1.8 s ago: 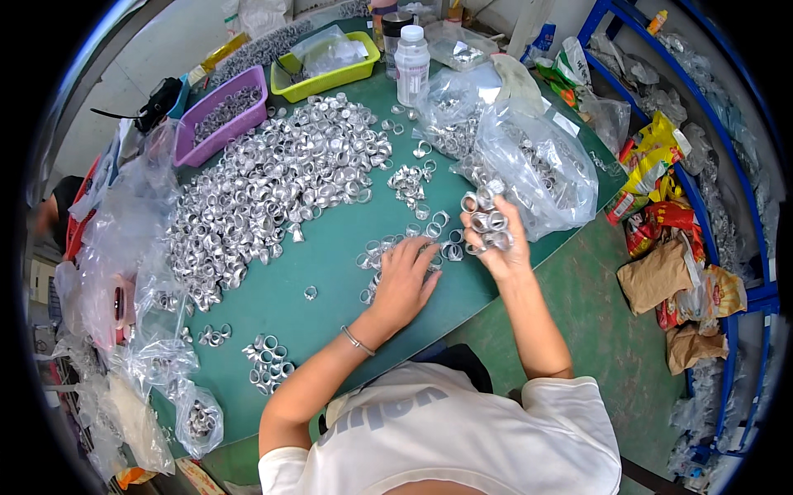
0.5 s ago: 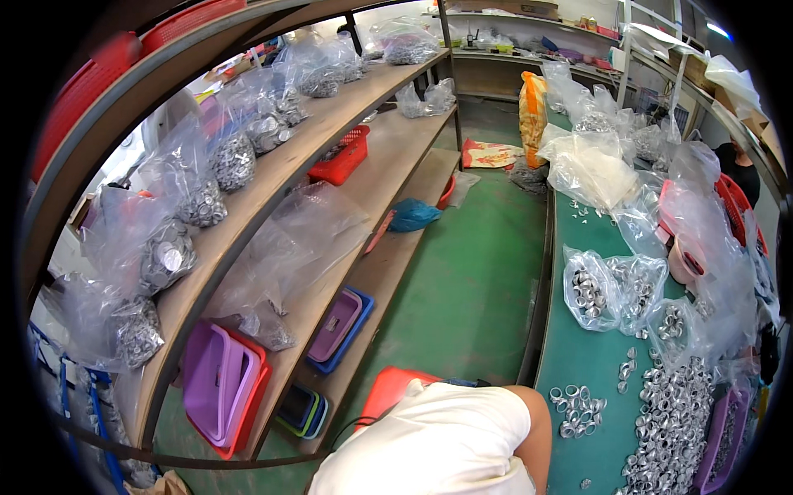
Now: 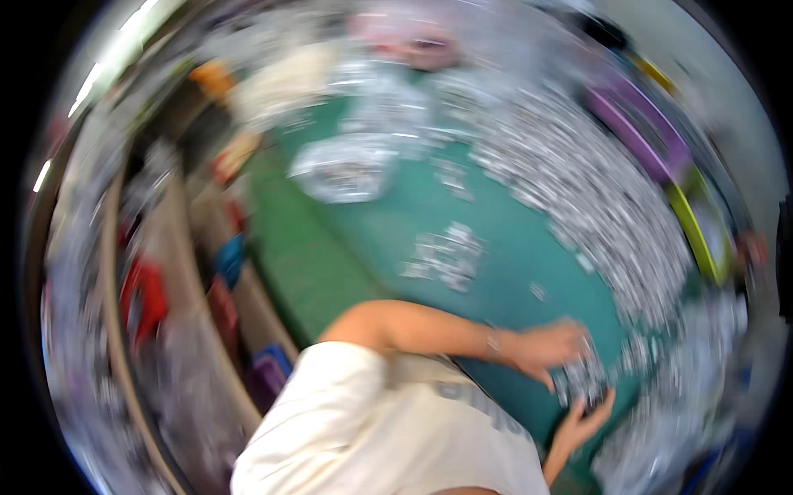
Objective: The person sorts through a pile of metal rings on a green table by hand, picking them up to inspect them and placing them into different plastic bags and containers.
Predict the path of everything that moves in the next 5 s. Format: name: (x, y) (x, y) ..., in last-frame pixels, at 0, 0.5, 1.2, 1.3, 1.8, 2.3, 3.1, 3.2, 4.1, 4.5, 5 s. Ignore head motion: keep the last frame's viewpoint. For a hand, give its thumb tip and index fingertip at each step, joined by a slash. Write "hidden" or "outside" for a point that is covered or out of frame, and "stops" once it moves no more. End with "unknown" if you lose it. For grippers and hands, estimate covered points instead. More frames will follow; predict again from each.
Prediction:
handful of silver rings: (576, 371) (577, 378) (577, 375) (576, 375) (573, 372) (574, 368) (586, 335) (590, 316) (605, 341) (627, 389) (659, 456)
left hand: (544, 389)/(588, 353) (535, 387)/(588, 362) (533, 384)/(583, 365) (533, 383)/(581, 368) (536, 387)/(573, 371) (544, 374)/(567, 371) (574, 343)/(585, 330) (583, 326)/(588, 312) (602, 306)/(610, 332) (633, 360)/(630, 385) (673, 448)/(671, 444)
right hand: (582, 399)/(611, 389) (565, 391)/(617, 379) (562, 389)/(605, 369) (560, 385)/(601, 365) (544, 401)/(581, 380) (546, 396)/(572, 385) (552, 392)/(570, 382) (550, 390)/(568, 382) (549, 401)/(573, 388) (547, 390)/(577, 381) (541, 387)/(570, 379)

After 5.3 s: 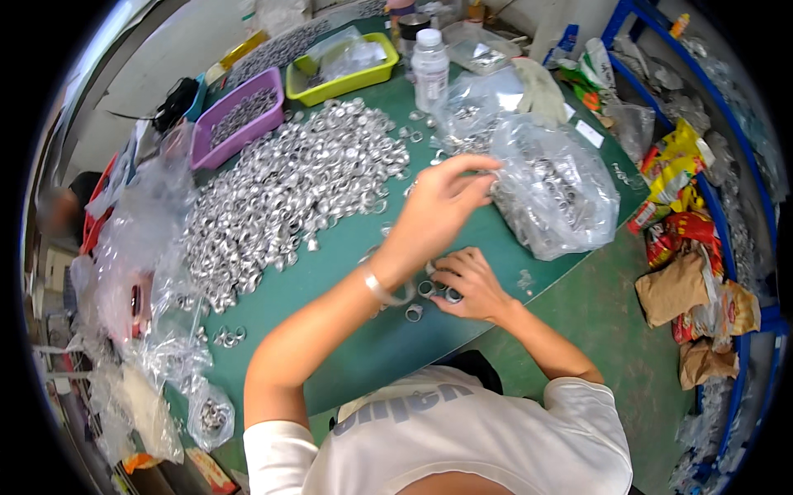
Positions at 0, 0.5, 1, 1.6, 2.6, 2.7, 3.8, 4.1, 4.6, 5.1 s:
handful of silver rings: (441, 288) (441, 288) (435, 291) (446, 295) (477, 259) (513, 236) hidden hidden hidden hidden
small bunch of silver rings: hidden hidden hidden hidden (407, 286) (407, 286) (383, 293) (373, 291) (377, 295) (387, 295)
left hand: (483, 182)/(491, 167) (390, 249)/(395, 230) (415, 332)/(402, 276) (423, 315)/(427, 273) (405, 249)/(409, 243) (390, 269)/(397, 260) (393, 303)/(382, 260) (381, 301)/(373, 254) (386, 308)/(372, 269) (367, 315)/(354, 291)
right hand: (436, 302)/(435, 276) (442, 311)/(432, 282) (447, 332)/(428, 285) (443, 307)/(442, 285) (465, 267)/(467, 244) (501, 241)/(503, 216) (388, 320)/(385, 275) (383, 322)/(379, 268) (394, 315)/(390, 294) (414, 317)/(401, 275)

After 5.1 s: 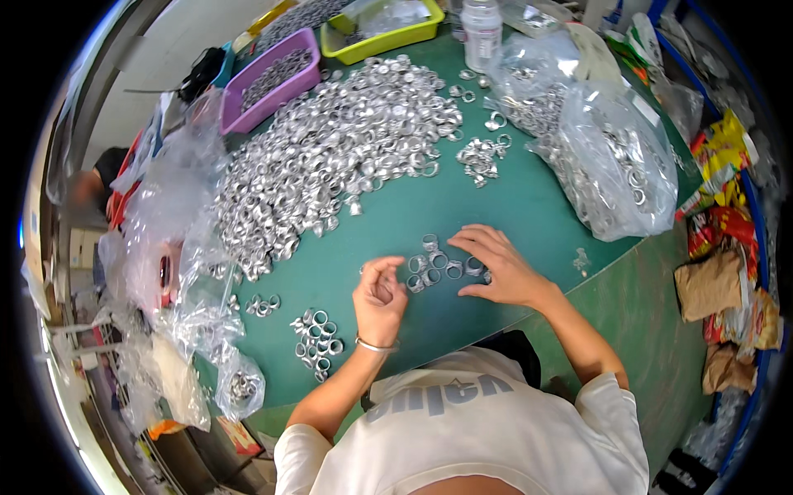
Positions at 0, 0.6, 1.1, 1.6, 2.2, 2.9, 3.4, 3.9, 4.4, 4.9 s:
small bunch of silver rings: (436, 265) (426, 270) (429, 289) (430, 296) (441, 362) (455, 367) (436, 371) (561, 191) (621, 150) hidden
left hand: (412, 285)/(400, 259) (439, 345)/(458, 329) (453, 348)/(476, 339) (455, 330)/(488, 340) (431, 329)/(454, 331) (452, 344)/(470, 347) (429, 352)/(446, 344) (560, 156)/(574, 149) (621, 105)/(626, 106) (474, 243)/(486, 231)
right hand: (462, 290)/(452, 244) (442, 305)/(413, 251) (441, 322)/(415, 300) (444, 330)/(408, 295) (445, 380)/(431, 374) (471, 189)/(466, 176) (475, 291)/(473, 273) (616, 217)/(630, 200) (627, 217)/(625, 209) (664, 147)/(666, 137)

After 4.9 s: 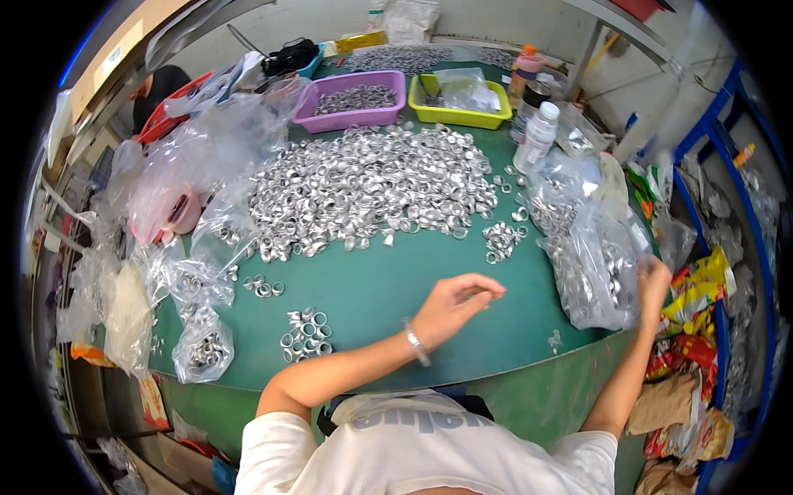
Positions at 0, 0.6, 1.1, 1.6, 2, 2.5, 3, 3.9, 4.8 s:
loose batch of silver rings: hidden hidden (409, 210) (407, 252) (406, 266) (414, 284) (412, 290) (415, 285) (399, 280)
left hand: (490, 294)/(500, 289) (401, 203)/(394, 170) (402, 237)/(403, 192) (403, 279)/(408, 246) (384, 279)/(380, 246) (416, 331)/(422, 301) (387, 312)/(386, 287) (411, 317)/(415, 286) (421, 315)/(431, 295)
right hand: (645, 267)/(650, 260) (545, 226)/(554, 188) (413, 192)/(430, 177) (408, 256)/(408, 229) (434, 288)/(428, 262) (431, 308)/(426, 287) (424, 258)/(423, 251) (478, 302)/(478, 295) (483, 272)/(486, 261)

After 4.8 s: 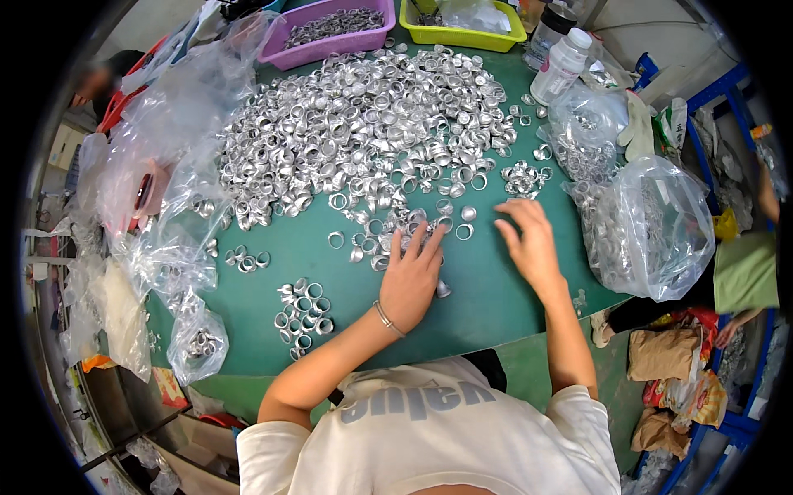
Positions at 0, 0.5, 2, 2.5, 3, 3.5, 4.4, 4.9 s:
left hand: (429, 271)/(440, 248) (390, 223)/(401, 202) (399, 206)/(402, 195) (414, 211)/(424, 200) (487, 227)/(510, 199) (423, 254)/(429, 232) (389, 195)/(390, 180) (390, 195)/(395, 189)
right hand: (501, 221)/(504, 208) (431, 214)/(428, 200) (441, 254)/(427, 239) (481, 227)/(481, 217) (527, 211)/(529, 195) (473, 226)/(468, 211) (432, 188)/(433, 181) (441, 191)/(434, 182)

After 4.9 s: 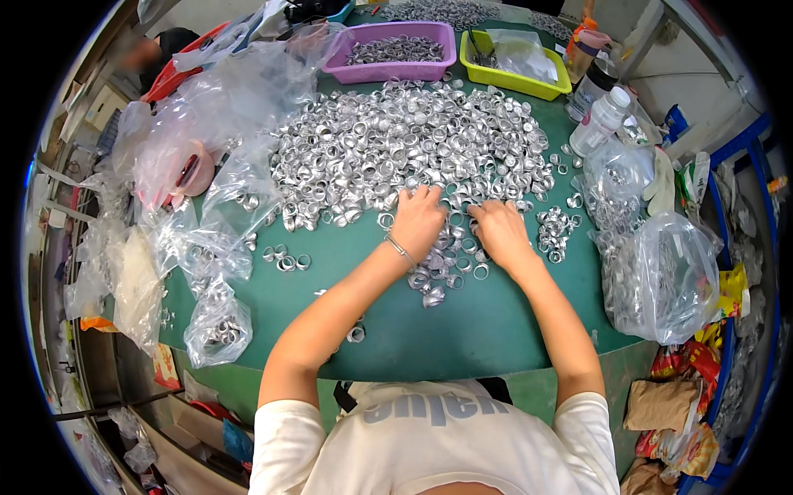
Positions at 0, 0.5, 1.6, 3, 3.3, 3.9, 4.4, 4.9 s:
few silver rings: (478, 220) (502, 224) (479, 237) (470, 196) (461, 188) (435, 186) (465, 197) (451, 201)
left hand: (432, 222)/(438, 217) (425, 216)/(432, 208) (413, 205)/(425, 189) (396, 195)/(402, 187) (401, 205)/(401, 192) (399, 200)/(396, 185) (388, 198)/(384, 182) (423, 215)/(418, 194)
right hand: (479, 225)/(475, 216) (501, 226)/(493, 207) (461, 215)/(457, 224) (462, 178)/(460, 173) (463, 164)/(450, 166) (430, 190)/(441, 187) (462, 182)/(456, 180) (450, 200)/(448, 194)

